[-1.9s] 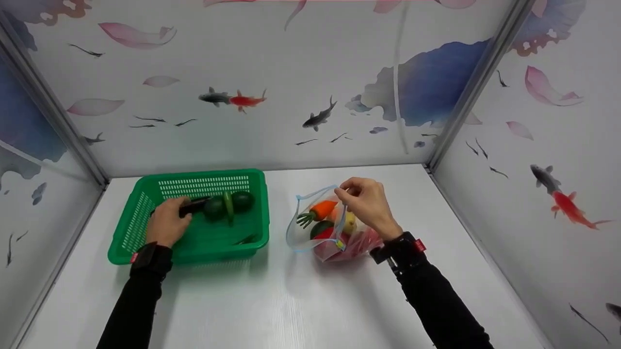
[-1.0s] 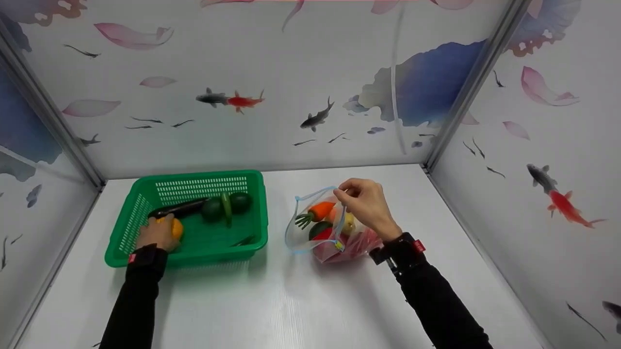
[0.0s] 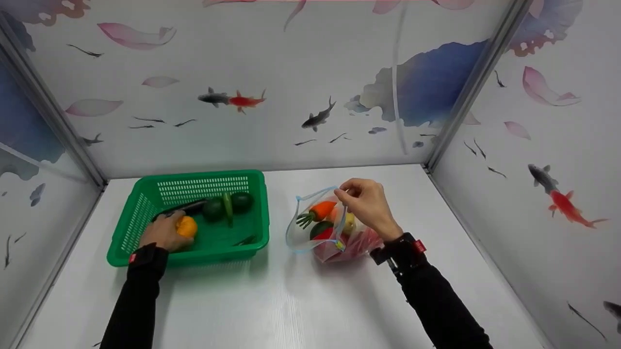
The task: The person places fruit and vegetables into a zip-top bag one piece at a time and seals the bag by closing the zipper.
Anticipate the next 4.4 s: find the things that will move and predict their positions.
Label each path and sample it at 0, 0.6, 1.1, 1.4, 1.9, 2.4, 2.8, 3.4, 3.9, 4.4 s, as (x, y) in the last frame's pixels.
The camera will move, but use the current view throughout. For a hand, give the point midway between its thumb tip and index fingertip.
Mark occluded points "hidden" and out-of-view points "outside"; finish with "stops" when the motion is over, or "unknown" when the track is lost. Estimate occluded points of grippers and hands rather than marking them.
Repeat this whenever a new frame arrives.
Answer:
small yellow pumpkin: (184, 228) (211, 210) (241, 204) (257, 205) (300, 213) (324, 215) stops
left hand: (194, 226) (219, 210) (249, 206) (265, 206) (305, 215) (328, 216) (329, 215) (328, 219) (307, 217) (296, 236)
right hand: (340, 194) (340, 194) (340, 194) (340, 193) (339, 193) (339, 194) (341, 195) (340, 194) (346, 193) (353, 187)

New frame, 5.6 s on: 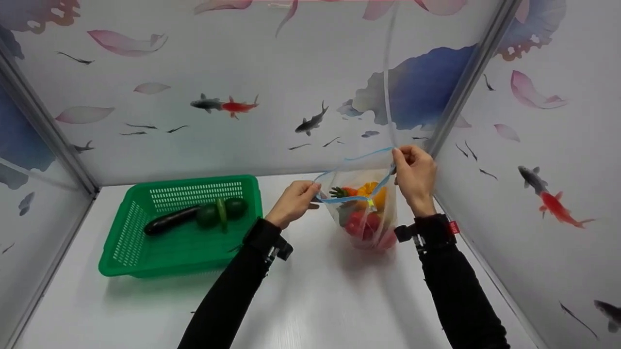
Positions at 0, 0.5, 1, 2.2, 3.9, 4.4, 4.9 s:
clear zip-top bag with blue zipper: (362, 201) (354, 209) (345, 215) (340, 222) (341, 223) (341, 223) (337, 228)
small yellow pumpkin: (372, 196) (362, 201) (351, 206) (343, 214) stops
dark green pointed pepper: (234, 249) (234, 249) (234, 249) (234, 249) hidden (235, 230) (238, 202)
left hand: (327, 190) (312, 204) (298, 215) (244, 239) unknown
right hand: (397, 152) (375, 161) (352, 174) (345, 184) (348, 185) (347, 185) (343, 191)

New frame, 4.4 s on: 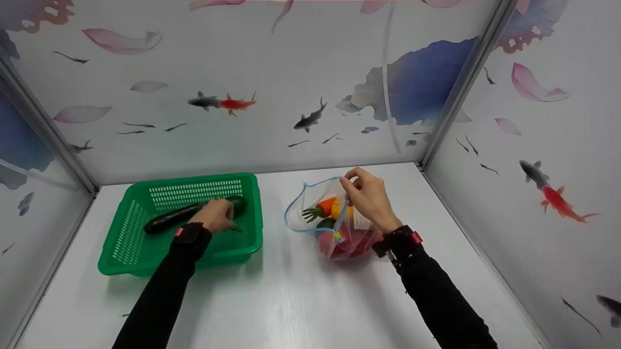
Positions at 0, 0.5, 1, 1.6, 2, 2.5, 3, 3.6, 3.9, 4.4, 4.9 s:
dark green pointed pepper: (233, 228) (235, 199) (270, 197) (313, 214) (331, 219) hidden hidden hidden hidden hidden hidden
left hand: (237, 225) (249, 205) (268, 195) (314, 217) (333, 220) (337, 227) (331, 226) (305, 209) (272, 198) (236, 212) (234, 220)
right hand: (345, 182) (341, 188) (336, 192) (336, 190) stops

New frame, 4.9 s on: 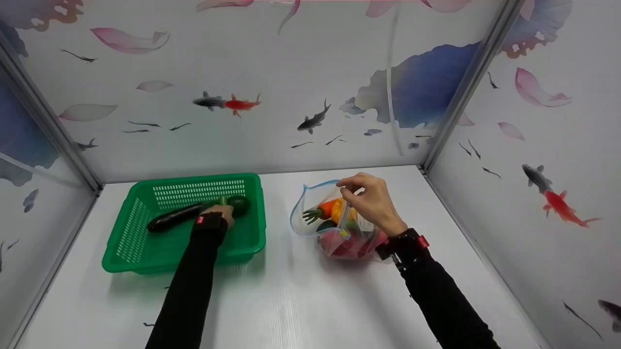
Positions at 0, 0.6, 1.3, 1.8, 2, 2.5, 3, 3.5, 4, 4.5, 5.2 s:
slim light green cucumber: (224, 205) (223, 202) (231, 197) (261, 188) (277, 192) (309, 206) (332, 218) hidden hidden hidden hidden
left hand: (237, 220) (235, 223) (239, 200) (263, 195) (274, 201) (301, 210) (332, 216) (342, 228) (336, 223) (317, 218) (237, 201)

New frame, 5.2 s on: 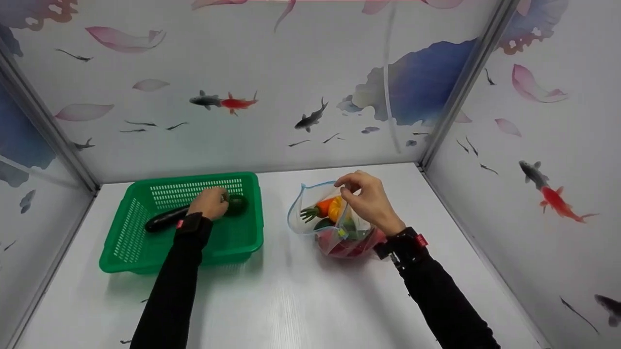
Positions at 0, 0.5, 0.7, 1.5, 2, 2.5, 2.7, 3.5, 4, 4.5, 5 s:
dark green avocado: (210, 211) (212, 210) (209, 214) (214, 225) (215, 232) (221, 222) (226, 215) (263, 198) (304, 207) (316, 208) (320, 215)
left hand: (235, 200) (219, 209) (219, 217) (228, 226) (225, 231) (234, 219) (240, 216) (275, 200) (315, 209) (326, 211) (328, 217)

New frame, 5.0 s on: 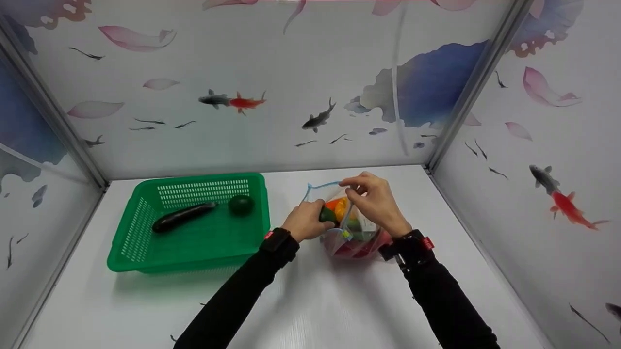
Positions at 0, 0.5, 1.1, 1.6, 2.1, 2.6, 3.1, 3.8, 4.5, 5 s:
dark green avocado: (241, 205) (241, 205) (241, 205) (241, 205) (244, 205) (244, 213) (242, 222) (242, 222) (266, 194) (309, 203)
left hand: (334, 218) (324, 216) (281, 184) (252, 195) (250, 205) (251, 207) (248, 223) (251, 224) (277, 196) (319, 204)

